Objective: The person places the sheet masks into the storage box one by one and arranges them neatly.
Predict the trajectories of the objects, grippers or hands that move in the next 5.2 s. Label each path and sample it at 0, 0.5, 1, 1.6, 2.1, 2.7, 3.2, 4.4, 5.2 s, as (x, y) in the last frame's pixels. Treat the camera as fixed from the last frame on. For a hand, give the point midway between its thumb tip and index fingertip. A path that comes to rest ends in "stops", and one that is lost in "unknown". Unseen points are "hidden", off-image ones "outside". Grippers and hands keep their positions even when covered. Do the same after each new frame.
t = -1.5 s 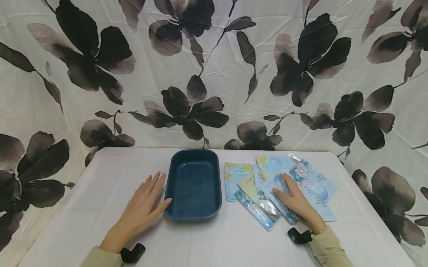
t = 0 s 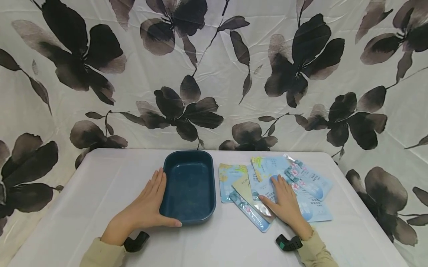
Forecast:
blue sheet mask with pink flowers: (270, 194) (268, 195) (268, 202) (269, 203) (267, 205) (261, 204) (260, 195) (241, 174) (215, 168)
right hand: (259, 186) (255, 188) (257, 188) (258, 190) (260, 194) (260, 193) (261, 187) (247, 171) (221, 165)

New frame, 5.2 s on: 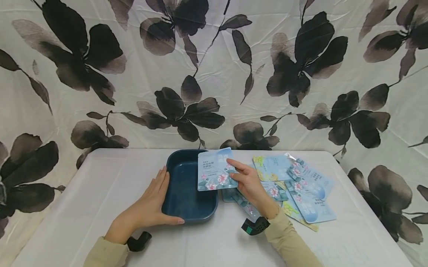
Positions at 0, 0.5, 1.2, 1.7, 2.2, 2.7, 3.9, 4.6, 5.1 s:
blue sheet mask with pink flowers: (217, 169) (199, 173) (190, 182) (191, 181) (190, 183) stops
right hand: (223, 166) (205, 169) (195, 177) (197, 172) (196, 169) (194, 170) (252, 145) (304, 143) (315, 158)

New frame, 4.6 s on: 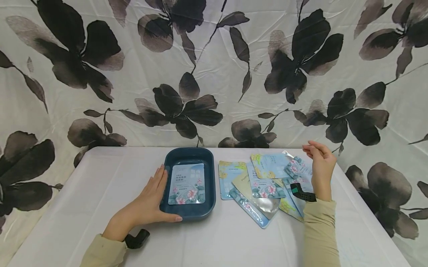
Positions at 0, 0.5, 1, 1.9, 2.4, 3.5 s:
blue sheet mask with pink flowers: (303, 173) (303, 173) (303, 173) (304, 177) (304, 176) (295, 169)
right hand: (301, 143) (312, 158) (299, 169) (301, 175) (302, 176) (294, 162)

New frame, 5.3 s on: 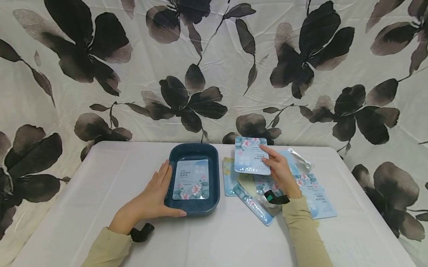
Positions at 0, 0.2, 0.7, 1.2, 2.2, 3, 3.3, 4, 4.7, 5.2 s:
blue sheet mask with pink flowers: (252, 156) (246, 154) (226, 152) (215, 158) (203, 169) (187, 169) stops
right hand: (255, 151) (248, 149) (231, 148) (219, 153) (204, 163) (191, 165) (192, 170) (192, 156) (236, 154) (276, 164)

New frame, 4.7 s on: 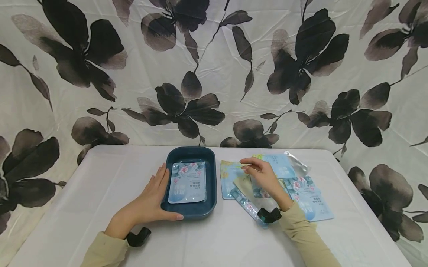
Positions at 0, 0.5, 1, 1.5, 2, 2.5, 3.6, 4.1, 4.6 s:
blue sheet mask with pink flowers: (308, 198) (308, 198) (305, 198) (302, 199) (303, 198) (311, 198) (319, 196) (313, 187) (297, 179)
right hand: (237, 163) (277, 171) (290, 193) (291, 193) (295, 191) (305, 192) (314, 187) (314, 184) (299, 177)

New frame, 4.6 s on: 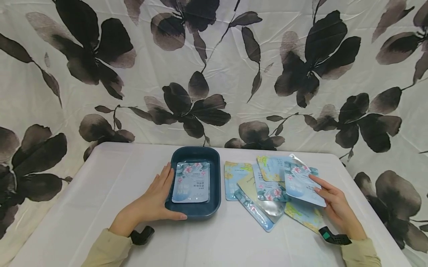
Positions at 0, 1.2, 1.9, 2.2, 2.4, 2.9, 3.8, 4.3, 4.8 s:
blue sheet mask with pink flowers: (303, 183) (265, 167) (235, 160) (222, 159) (213, 160) (195, 164) (188, 180) (190, 182) (192, 181)
right hand: (305, 180) (266, 163) (237, 156) (224, 154) (215, 154) (196, 156) (192, 175) (189, 170) (198, 159)

